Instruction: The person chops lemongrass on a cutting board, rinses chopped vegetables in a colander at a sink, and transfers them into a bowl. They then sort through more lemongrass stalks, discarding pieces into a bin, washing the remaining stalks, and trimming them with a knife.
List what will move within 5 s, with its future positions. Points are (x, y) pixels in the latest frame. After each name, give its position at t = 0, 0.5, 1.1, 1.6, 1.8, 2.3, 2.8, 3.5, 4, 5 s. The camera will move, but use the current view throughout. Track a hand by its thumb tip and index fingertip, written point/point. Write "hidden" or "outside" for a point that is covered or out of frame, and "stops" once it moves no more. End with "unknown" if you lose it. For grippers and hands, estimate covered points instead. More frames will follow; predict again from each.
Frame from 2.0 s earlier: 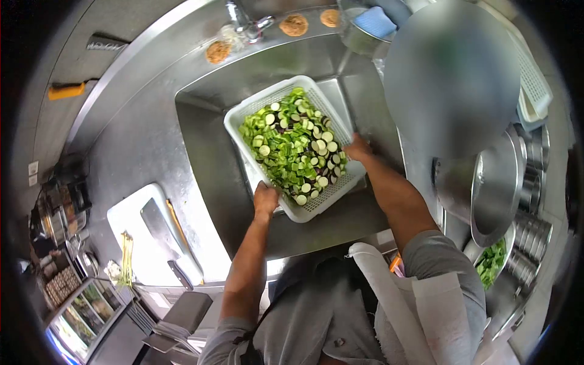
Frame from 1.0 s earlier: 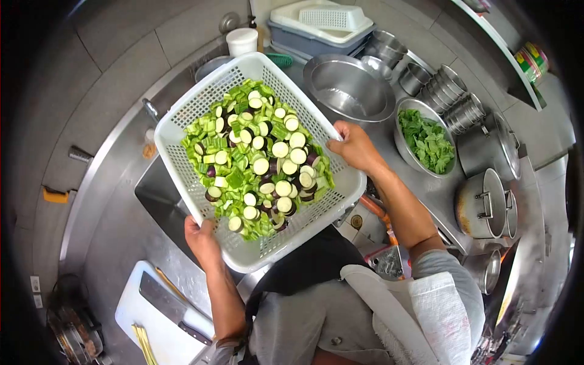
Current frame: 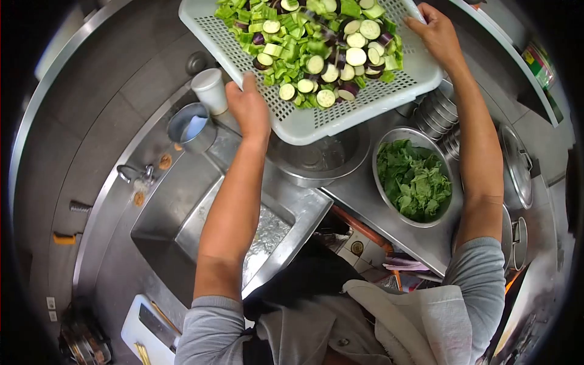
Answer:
large white plastic colander: (312, 55) (319, 59) (326, 72) (324, 51) (323, 52) (329, 56) (362, 50) (398, 69) (411, 77) (400, 77)
small white plastic basket: (345, 10) (345, 10) (345, 10) (345, 10) (345, 10) (345, 10) (345, 10) (345, 10) (345, 10) (289, 3)
chopped green peppers and eggplant: (312, 47) (319, 64) (320, 87) (318, 66) (319, 80) (311, 110) stops
small green pepper piece: hidden hidden hidden (262, 85) (262, 85) (262, 85) (262, 85) (224, 105) hidden hidden
left hand: (250, 74)/(252, 77) (254, 67)/(268, 66) (266, 75)/(276, 75) (250, 52)/(270, 49) (254, 55)/(271, 53) (262, 51)/(263, 49) (280, 45)/(273, 41) (235, 113)/(229, 105) (281, 84)/(278, 77) (266, 3)/(261, 7)
right hand: (408, 18)/(411, 16) (395, 38)/(400, 37) (391, 92)/(399, 91) (378, 95)/(386, 91) (380, 93)/(387, 86) (383, 82)/(390, 74) (402, 79)/(412, 72) (415, 141)/(414, 132) (425, 147)/(424, 142) (423, 149)/(422, 141)

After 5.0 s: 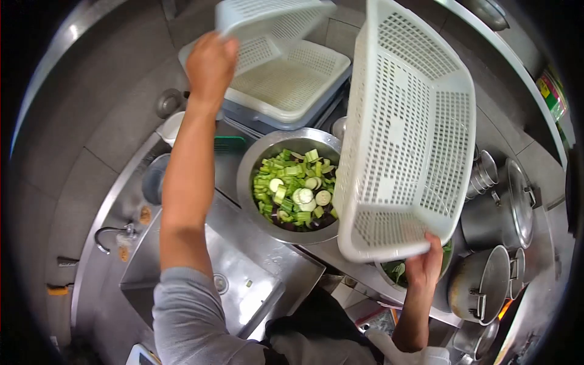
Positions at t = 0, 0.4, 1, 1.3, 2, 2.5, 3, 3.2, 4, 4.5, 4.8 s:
large white plastic colander: (408, 137) (324, 70) stops
small white plastic basket: (269, 27) (128, 162) (305, 68) (305, 68) (305, 68) (305, 68) (305, 68) (305, 68) hidden hidden hidden
large steel mixing bowl: (294, 187) (294, 187) (294, 187) (294, 187) (294, 187) (294, 187) (354, 181) (398, 193) (433, 187) stops
steel bowl of leafy greens: (406, 270) (406, 270) (406, 270) (406, 270) (406, 270) (441, 235) (457, 241) (474, 242) hidden hidden (492, 355)
chopped green peppers and eggplant: (294, 190) (294, 190) (294, 190) (294, 190) (294, 190) (294, 190) (357, 184) (403, 194) (443, 187) stops
small green pepper piece: (249, 284) (249, 284) (249, 284) (249, 284) (258, 255) (274, 204) hidden hidden hidden hidden hidden
left hand: (230, 40)/(224, 45) (101, 245)/(105, 238) (149, 283)/(146, 258) (183, 288)/(184, 288) (255, 288)/(254, 284) (280, 216)/(269, 199) (310, 195)/(282, 168) (361, 196)/(337, 167) outside unknown
right hand: (427, 235)/(426, 218) (333, 146)/(329, 125) (274, 113)/(269, 127) (284, 237)/(276, 222) (340, 307)/(338, 291) (409, 271)/(420, 256) (431, 275)/(439, 265) (444, 263)/(457, 251) (263, 356)/(247, 345) outside outside

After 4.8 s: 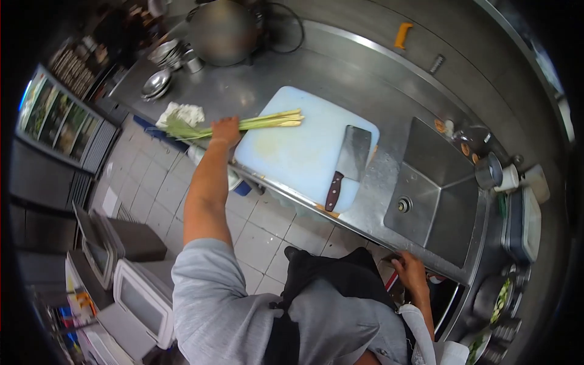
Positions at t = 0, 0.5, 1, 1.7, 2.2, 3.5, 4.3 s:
bunch of lemongrass stalks: (235, 125) (352, 121) (280, 223) (186, 297) (175, 321) (117, 295) (115, 319)
left hand: (234, 129)/(237, 118) (383, 134)/(393, 134) (329, 244)/(336, 228) (179, 335)/(181, 325) (162, 345)/(163, 339) (88, 286)/(92, 286) (85, 306)/(86, 308)
right hand: (394, 263)/(399, 252) (404, 197)/(415, 155) (343, 270)/(322, 251) (218, 326)/(220, 317) (143, 335)/(145, 332) (100, 279)/(102, 275) (49, 244)/(47, 240)

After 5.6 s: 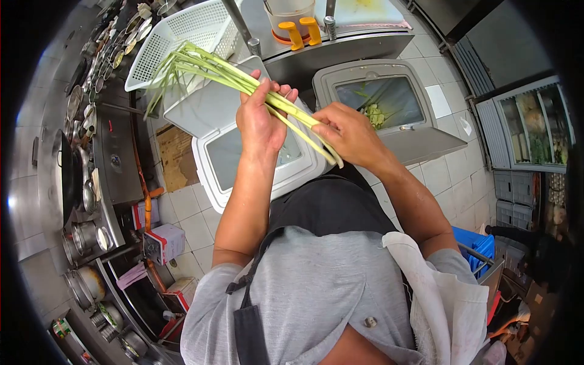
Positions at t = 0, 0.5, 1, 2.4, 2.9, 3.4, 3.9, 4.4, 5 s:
bunch of lemongrass stalks: (251, 91) (266, 96) (274, 106) (250, 103) (248, 103) (254, 96) (242, 100) (257, 79) (232, 115)
left hand: (263, 81)/(261, 74) (287, 94)/(279, 84) (291, 115)/(283, 93) (257, 94)/(243, 85) (254, 84)/(245, 85) (287, 93)/(270, 80) (261, 100)/(255, 88) (291, 89)/(286, 78) (230, 102)/(239, 84)
right hand: (318, 130)/(317, 115) (324, 119)/(320, 120) (350, 94)/(345, 95) (334, 141)/(331, 128) (330, 139)/(329, 129) (335, 123)/(333, 126) (425, 64)/(422, 58) (306, 97)/(303, 90) (400, 71)/(406, 60)

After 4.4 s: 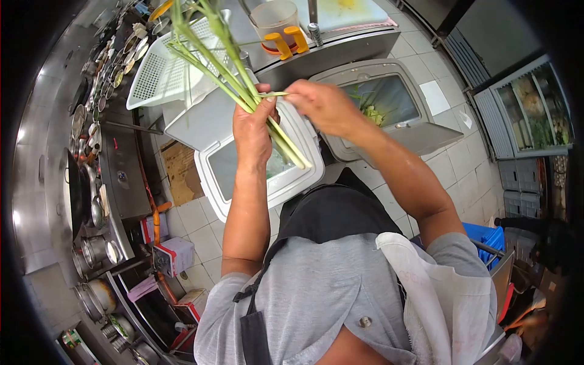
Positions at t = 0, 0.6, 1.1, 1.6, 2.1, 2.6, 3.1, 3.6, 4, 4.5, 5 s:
bunch of lemongrass stalks: (242, 91) (224, 126) (243, 115) (239, 110) (244, 117) (254, 121) (256, 119) (260, 117) (261, 115) (209, 141) (193, 163)
left hand: (273, 97)/(269, 87) (220, 114)/(228, 97) (236, 106)/(241, 76) (237, 101)/(241, 92) (248, 110)/(247, 96) (260, 110)/(257, 104) (277, 115)/(262, 99) (277, 116)/(265, 97) (270, 115)/(266, 100) (219, 139)/(216, 134) (201, 159)/(200, 155)
right hand: (289, 103)/(287, 97) (385, 68)/(390, 56) (297, 127)/(291, 124) (309, 141)/(314, 136) (311, 134)/(311, 122) (320, 126)/(320, 128) (321, 124)/(321, 106) (322, 118)/(333, 99) (315, 116)/(315, 96) (299, 123)/(300, 106) (302, 122)/(304, 117)

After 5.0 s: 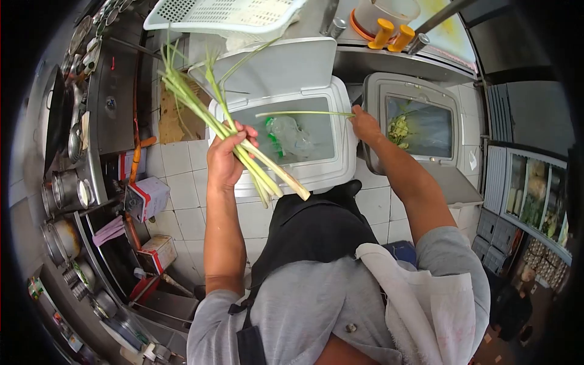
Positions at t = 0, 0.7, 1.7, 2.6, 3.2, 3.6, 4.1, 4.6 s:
bunch of lemongrass stalks: (228, 135) (323, 105) (290, 114) (292, 141) (332, 116) (323, 227) (206, 262) (144, 299)
left hand: (241, 134)/(240, 127) (337, 94)/(346, 104) (312, 94)/(300, 100) (267, 103)/(245, 96) (390, 144)/(374, 129) (339, 262)/(332, 235) (185, 316)/(176, 311) (180, 325)/(164, 327)
right hand: (353, 117)/(356, 113) (391, 121)/(402, 102) (530, 163)/(531, 153) (381, 202)/(378, 183) (361, 196)/(364, 175) (359, 258)/(349, 248) (260, 287)/(254, 278) (152, 303)/(156, 303)

